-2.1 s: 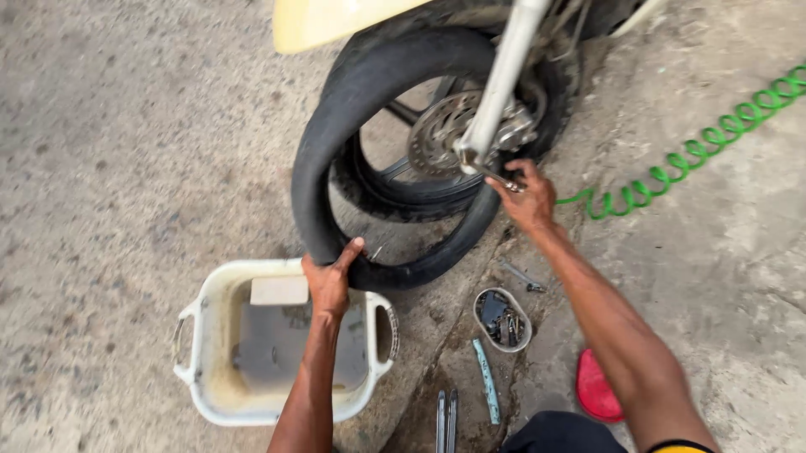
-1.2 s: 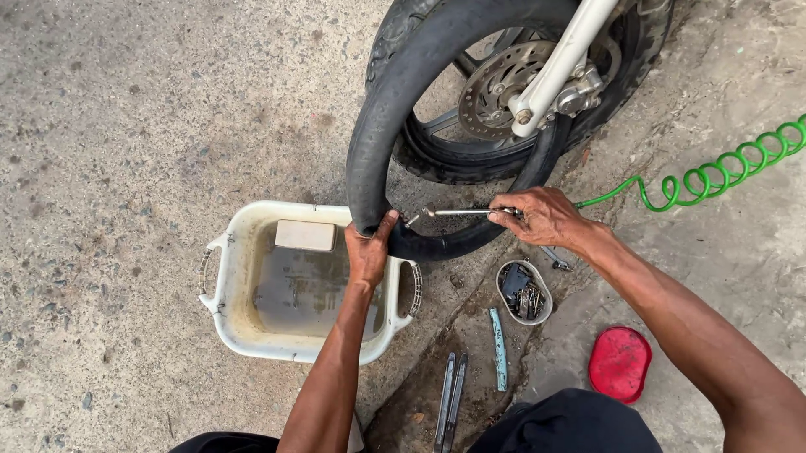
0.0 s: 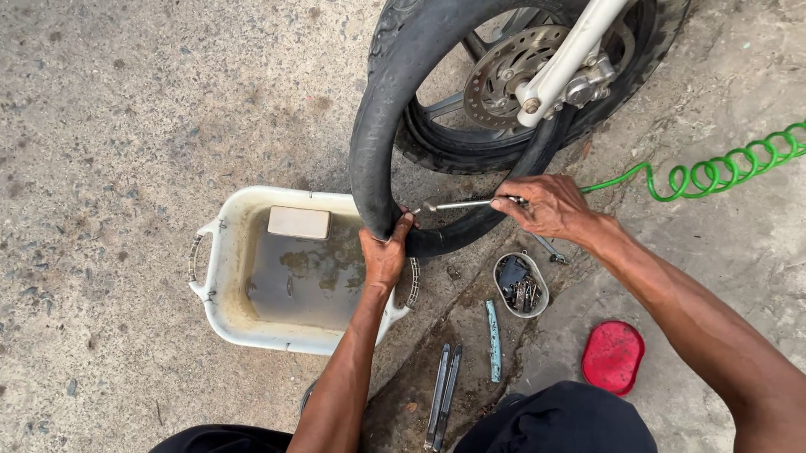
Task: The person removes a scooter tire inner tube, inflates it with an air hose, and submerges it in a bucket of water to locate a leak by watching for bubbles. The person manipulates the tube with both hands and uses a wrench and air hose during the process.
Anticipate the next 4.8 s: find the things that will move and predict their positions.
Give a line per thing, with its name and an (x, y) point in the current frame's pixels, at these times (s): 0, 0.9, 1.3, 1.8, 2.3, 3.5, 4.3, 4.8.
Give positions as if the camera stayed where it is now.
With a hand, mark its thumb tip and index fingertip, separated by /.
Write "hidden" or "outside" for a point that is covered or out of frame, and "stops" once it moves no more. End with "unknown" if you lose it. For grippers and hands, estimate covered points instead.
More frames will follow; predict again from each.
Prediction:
black rubber inner tube: (378, 120) (378, 129) (374, 124) (371, 112) (371, 113) (368, 113) (368, 95) (376, 92)
green coiled air hose with metal nozzle: (699, 176) (682, 176) (681, 154) (721, 133) (703, 141) (705, 126) (779, 133) outside
left hand: (411, 217)/(411, 215) (411, 216)/(411, 215) (405, 210)/(406, 207) (402, 210)/(402, 208) (402, 214)/(401, 209) (407, 219)/(399, 210) (406, 222)/(391, 219) (414, 217)/(402, 216)
right hand: (496, 207)/(504, 204) (488, 210)/(496, 204) (478, 201)/(484, 195) (475, 200)/(483, 193) (475, 202)/(482, 195) (474, 197)/(482, 190) (551, 129)/(590, 93) (574, 110)/(590, 100)

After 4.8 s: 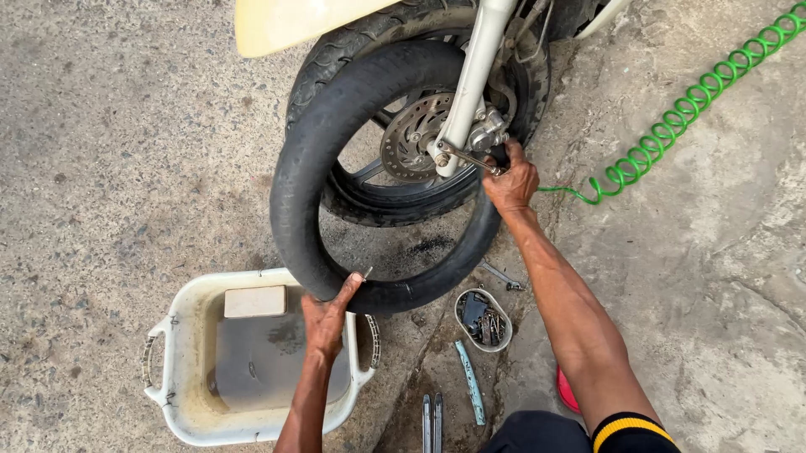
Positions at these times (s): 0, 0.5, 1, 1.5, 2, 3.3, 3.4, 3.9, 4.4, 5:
black rubber inner tube: (302, 170) (304, 167) (313, 182) (316, 189) (324, 185) (341, 181) (343, 167) (338, 190) (329, 174) (355, 166)
green coiled air hose with metal nozzle: (674, 126) (671, 125) (640, 146) (643, 165) (664, 175) (667, 188) (668, 188) (662, 196) (694, 122) outside
left hand: (358, 279)/(349, 278) (327, 227)/(287, 212) (292, 263)/(295, 244) (283, 260)/(297, 239) (284, 243)/(308, 223) (360, 239)/(303, 234) (352, 221)/(296, 208) (362, 258)/(309, 255) (355, 240)/(288, 235) (349, 283)/(329, 291)
right hand: (487, 153)/(499, 141) (482, 153)/(493, 143) (510, 182)/(518, 171) (526, 230)/(532, 219) (556, 265)/(565, 249) (578, 264)/(577, 252) (579, 265)/(578, 253) (577, 263)/(575, 252) (581, 255)/(572, 242) (733, 250)/(738, 223)

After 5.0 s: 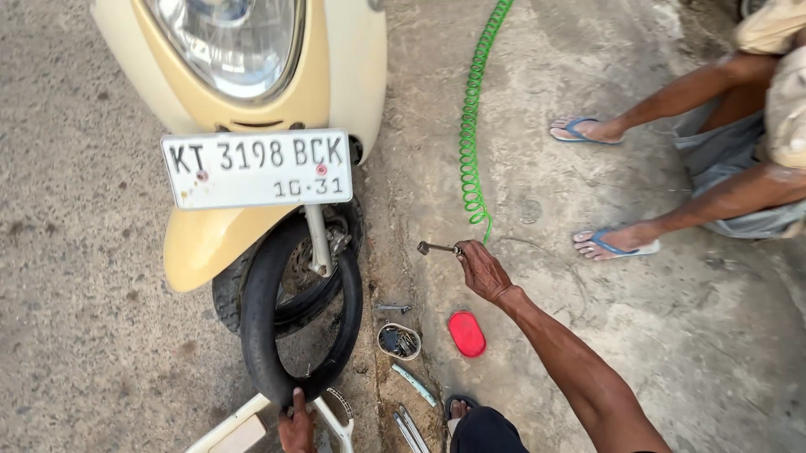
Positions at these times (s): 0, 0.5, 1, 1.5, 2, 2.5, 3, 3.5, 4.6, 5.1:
black rubber inner tube: (259, 308) (257, 378) stops
green coiled air hose with metal nozzle: (469, 145) (535, 59) outside outside outside outside outside outside outside hidden
left hand: (298, 385)/(285, 401) (353, 398)/(325, 403) (559, 151)/(513, 143) outside outside outside outside outside outside outside
right hand: (461, 256)/(456, 246) (544, 191)/(545, 182) (605, 39)/(594, 41) outside outside outside outside outside outside outside

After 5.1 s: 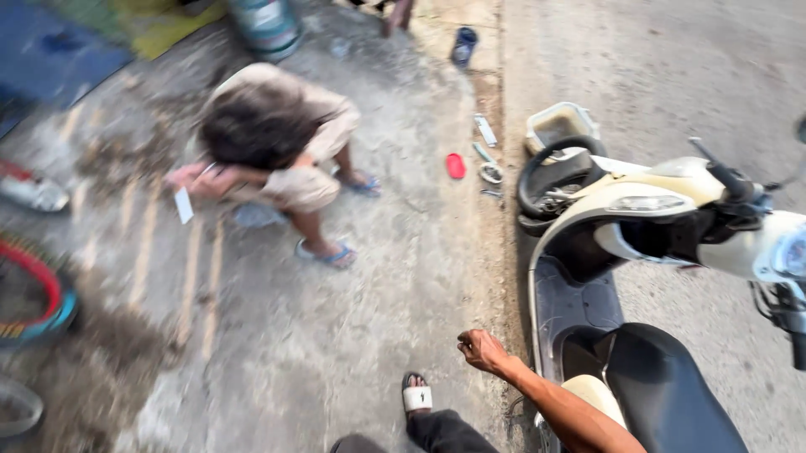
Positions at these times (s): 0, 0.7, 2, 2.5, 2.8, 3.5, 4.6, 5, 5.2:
black rubber inner tube: (539, 161) (539, 161) (539, 161) (539, 161) (539, 161) (539, 161) (539, 161) (559, 191) (579, 189)
white plastic water basin: (562, 132) (562, 132) (562, 132) (562, 132) (562, 132) (562, 132) (541, 161) (538, 164) (537, 167)
left hand: (317, 399)/(309, 398) (421, 216)/(413, 211) outside (600, 45)/(600, 48) (592, 68)/(593, 72) (578, 128)/(585, 129) (578, 156)/(579, 154) (578, 160)/(579, 158) (577, 164)/(579, 162)
right hand: (459, 346)/(459, 341) (530, 287)/(534, 290) (501, 106)/(497, 113) (533, 105)/(524, 107) (536, 102)/(533, 107) (525, 158)/(520, 165) (499, 171)/(501, 175) (513, 175)/(511, 178) (525, 170)/(519, 175)

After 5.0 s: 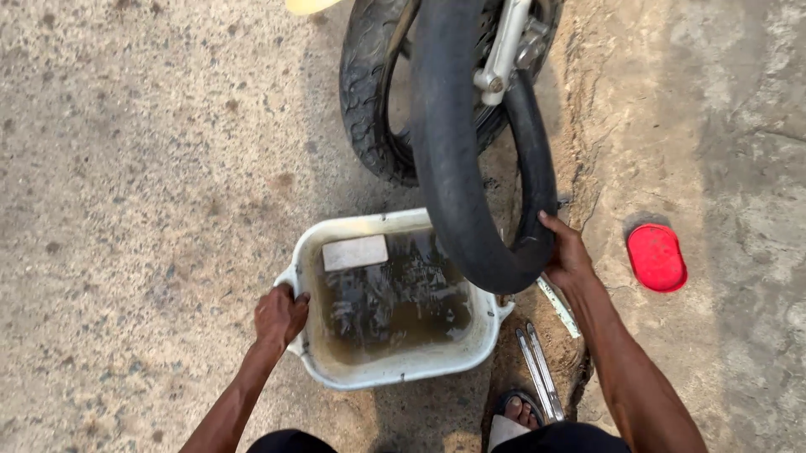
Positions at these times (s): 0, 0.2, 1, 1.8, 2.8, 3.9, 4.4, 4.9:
black rubber inner tube: (446, 138) (374, 153) (376, 134) (390, 184) (387, 202) (388, 209) (373, 167) (349, 143)
white plastic water basin: (397, 299) (397, 293) (413, 282) stops
left hand: (305, 296)/(296, 305) (310, 284)/(300, 292) (415, 256)/(406, 205) (396, 271)/(402, 260) (402, 269)/(409, 255) (403, 265)/(406, 254) (383, 263)/(374, 261) (357, 254)/(379, 239)
right hand: (537, 216)/(525, 223) (498, 233)/(498, 235) (474, 260)/(460, 245) (460, 281)/(476, 261) (455, 273)/(469, 265) (458, 269)/(468, 265) (432, 276)/(437, 253) (510, 337)/(505, 339)

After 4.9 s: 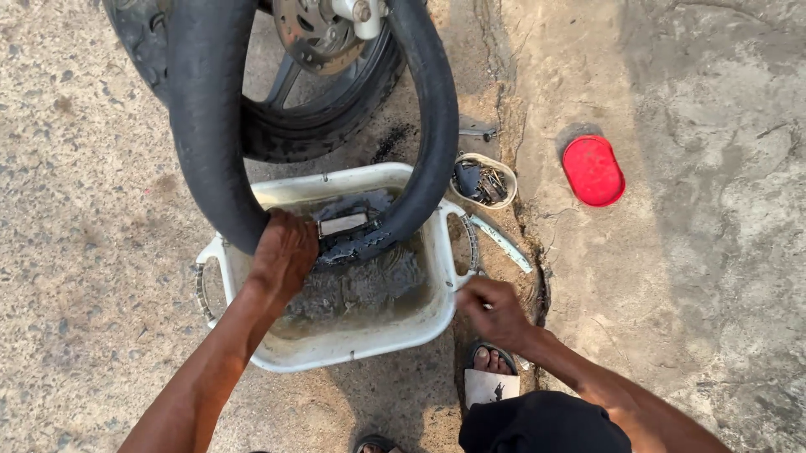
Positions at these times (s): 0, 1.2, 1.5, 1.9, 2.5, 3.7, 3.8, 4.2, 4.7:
black rubber inner tube: (208, 120) (400, 159) (398, 149) (404, 149) (152, 93) (139, 129) (140, 125) (130, 65) (138, 23)
white plastic water basin: (338, 268) (338, 268) (338, 268) (338, 268) (338, 268) (364, 234) (374, 227) (373, 220) (373, 220)
small oval container of metal parts: (482, 181) (686, 295) outside outside hidden hidden hidden hidden hidden
left hand: (279, 243)/(300, 220) (276, 252)/(273, 245) (267, 253)/(263, 248) (272, 277)/(267, 251) (275, 256)/(275, 244) (270, 276)/(249, 286) (265, 275)/(249, 288) (288, 206)/(220, 148) (159, 119)/outside
right hand: (460, 292)/(457, 294) (679, 325)/(668, 324) outside outside (507, 247)/(519, 230) (464, 149)/(462, 164) (469, 138)/(470, 153) (434, 67)/(452, 45) (391, 54)/(413, 6)

